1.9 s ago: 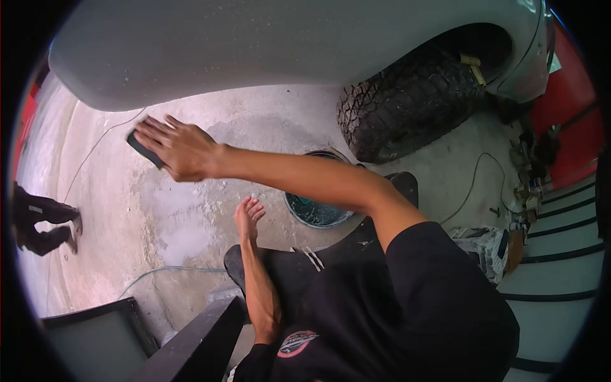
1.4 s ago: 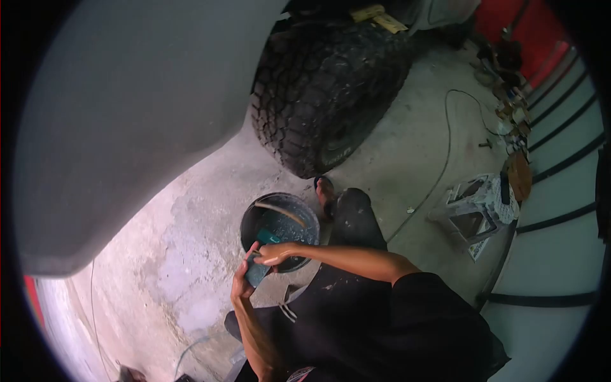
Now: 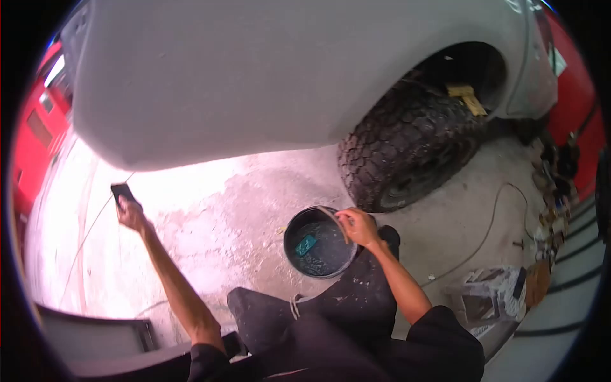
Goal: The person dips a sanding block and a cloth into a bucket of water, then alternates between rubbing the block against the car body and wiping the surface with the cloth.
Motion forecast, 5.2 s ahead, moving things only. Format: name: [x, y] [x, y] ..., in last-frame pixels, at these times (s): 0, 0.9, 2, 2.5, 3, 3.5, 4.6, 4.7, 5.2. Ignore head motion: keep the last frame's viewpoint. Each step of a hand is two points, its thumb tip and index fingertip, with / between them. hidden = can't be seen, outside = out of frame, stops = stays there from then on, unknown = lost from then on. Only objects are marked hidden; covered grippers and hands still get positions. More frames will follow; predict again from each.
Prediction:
black sandpaper-wrapped sanding block: [123, 196] [91, 141] [85, 129] [79, 126] [95, 114] [113, 133] [168, 167] [145, 173] [132, 176]
left hand: [123, 196]/[127, 195] [104, 132]/[86, 139] [101, 116]/[80, 125] [95, 116]/[74, 122] [94, 114]/[76, 125] [137, 124]/[105, 129] [171, 163]/[157, 172] [153, 172]/[146, 172] [145, 175]/[138, 173]
right hand: [343, 217]/[340, 215] [375, 238]/[376, 236] [364, 234]/[366, 234] [361, 235]/[363, 234] [359, 235]/[362, 234] [360, 234]/[363, 234] [352, 228]/[353, 229] [358, 228]/[359, 229] [363, 228]/[362, 229]

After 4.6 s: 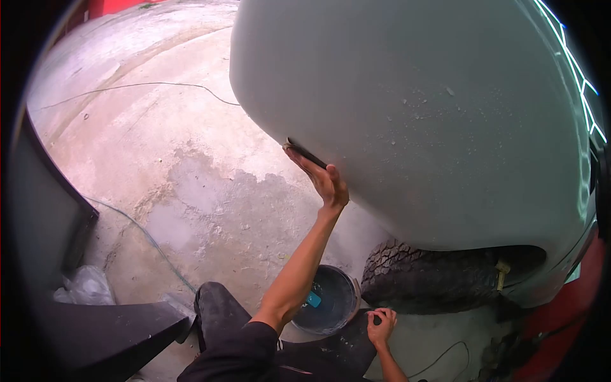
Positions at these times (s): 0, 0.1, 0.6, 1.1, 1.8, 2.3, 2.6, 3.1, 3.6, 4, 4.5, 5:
black sandpaper-wrapped sanding block: [306, 155] [270, 130] [250, 114] [320, 161] [326, 134] [313, 106] [356, 147] [274, 105] [257, 111] [259, 115] [329, 153] [285, 105]
left hand: [322, 161]/[281, 141] [290, 144]/[264, 124] [273, 133]/[251, 115] [351, 181]/[301, 145] [353, 158]/[298, 113] [352, 142]/[301, 93] [374, 163]/[322, 110] [308, 132]/[264, 103] [283, 132]/[255, 112] [283, 135]/[260, 115] [352, 170]/[300, 132] [326, 139]/[271, 99]

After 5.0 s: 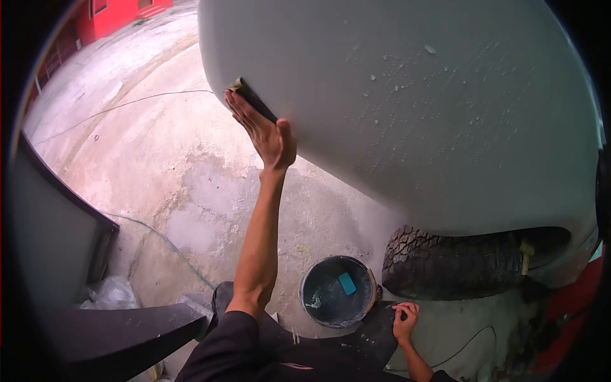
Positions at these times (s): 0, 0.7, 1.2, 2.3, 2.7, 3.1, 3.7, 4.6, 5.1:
black sandpaper-wrapped sanding block: [252, 100] [293, 104] [235, 46] [245, 29] [252, 65] [242, 92] [286, 135] [299, 127] [257, 94]
left hand: [299, 128]/[241, 97] [341, 140]/[277, 91] [290, 61]/[226, 45] [298, 59]/[235, 24] [302, 95]/[239, 65] [274, 111]/[233, 92] [298, 143]/[258, 127] [320, 141]/[264, 115] [304, 110]/[243, 93]

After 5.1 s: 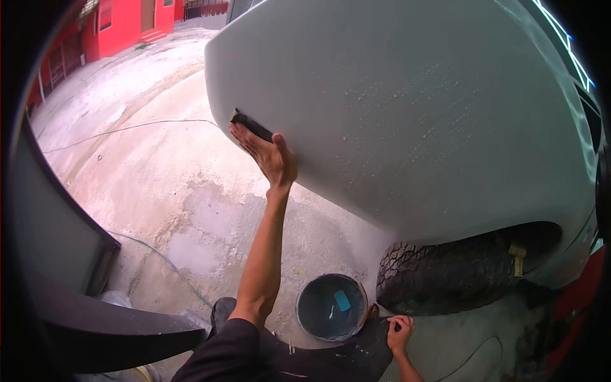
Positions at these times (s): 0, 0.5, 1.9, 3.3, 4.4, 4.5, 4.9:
black sandpaper-wrapped sanding block: [252, 127] [296, 86] [326, 53] [316, 83] [334, 85] [253, 47] [256, 54]
left hand: [288, 139]/[241, 125] [348, 118]/[280, 70] [382, 102]/[315, 56] [361, 126]/[304, 67] [324, 106]/[277, 63] [304, 73]/[242, 40] [301, 78]/[243, 49]

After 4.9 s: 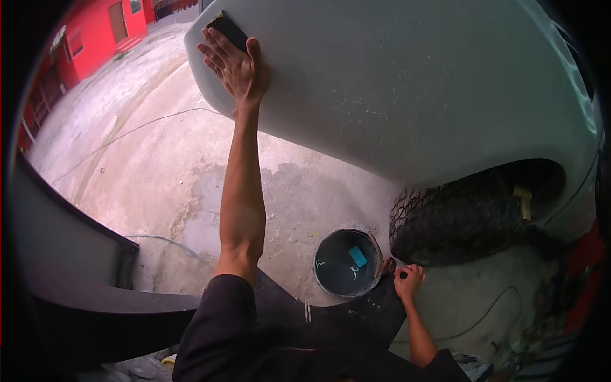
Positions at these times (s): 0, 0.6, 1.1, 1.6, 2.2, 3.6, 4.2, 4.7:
black sandpaper-wrapped sanding block: [228, 32] [320, 98] [257, 103] [225, 111] [224, 126] [318, 278] [328, 220] [312, 100]
left hand: [271, 42]/[217, 31] [343, 109]/[284, 86] [278, 107]/[243, 109] [234, 110]/[225, 115] [217, 133]/[226, 122] [324, 255]/[318, 239] [319, 258]/[313, 251] [308, 274]/[305, 274]
right hand: [396, 266]/[400, 270] [393, 265]/[397, 267] [396, 262]/[397, 268] [407, 264]/[402, 271] [398, 264]/[399, 269] [339, 274]/[339, 276] [334, 212]/[329, 216] [299, 113]/[289, 83]

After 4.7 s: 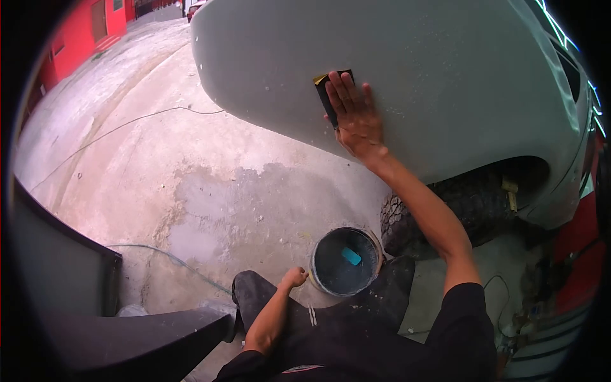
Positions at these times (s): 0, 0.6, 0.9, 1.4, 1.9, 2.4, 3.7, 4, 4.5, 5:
black sandpaper-wrapped sanding block: [336, 95] [268, 37] [282, 29] [286, 29] [359, 80] [335, 10] [280, 27] [291, 2] [330, 14] [373, 68]
left hand: [308, 275]/[304, 275] [305, 267]/[302, 268] [310, 263]/[307, 264] [310, 262]/[306, 263] [310, 265]/[308, 267] [311, 263]/[307, 269] [299, 251]/[303, 262] [300, 253]/[303, 265] stops
right hand: [318, 108]/[315, 76] [275, 76]/[276, 34] [267, 70]/[282, 17] [264, 82]/[289, 10] [315, 116]/[348, 48] [294, 73]/outside [260, 89]/[281, 14] [264, 71]/outside [305, 92]/[348, 21] [323, 108]/[369, 40]

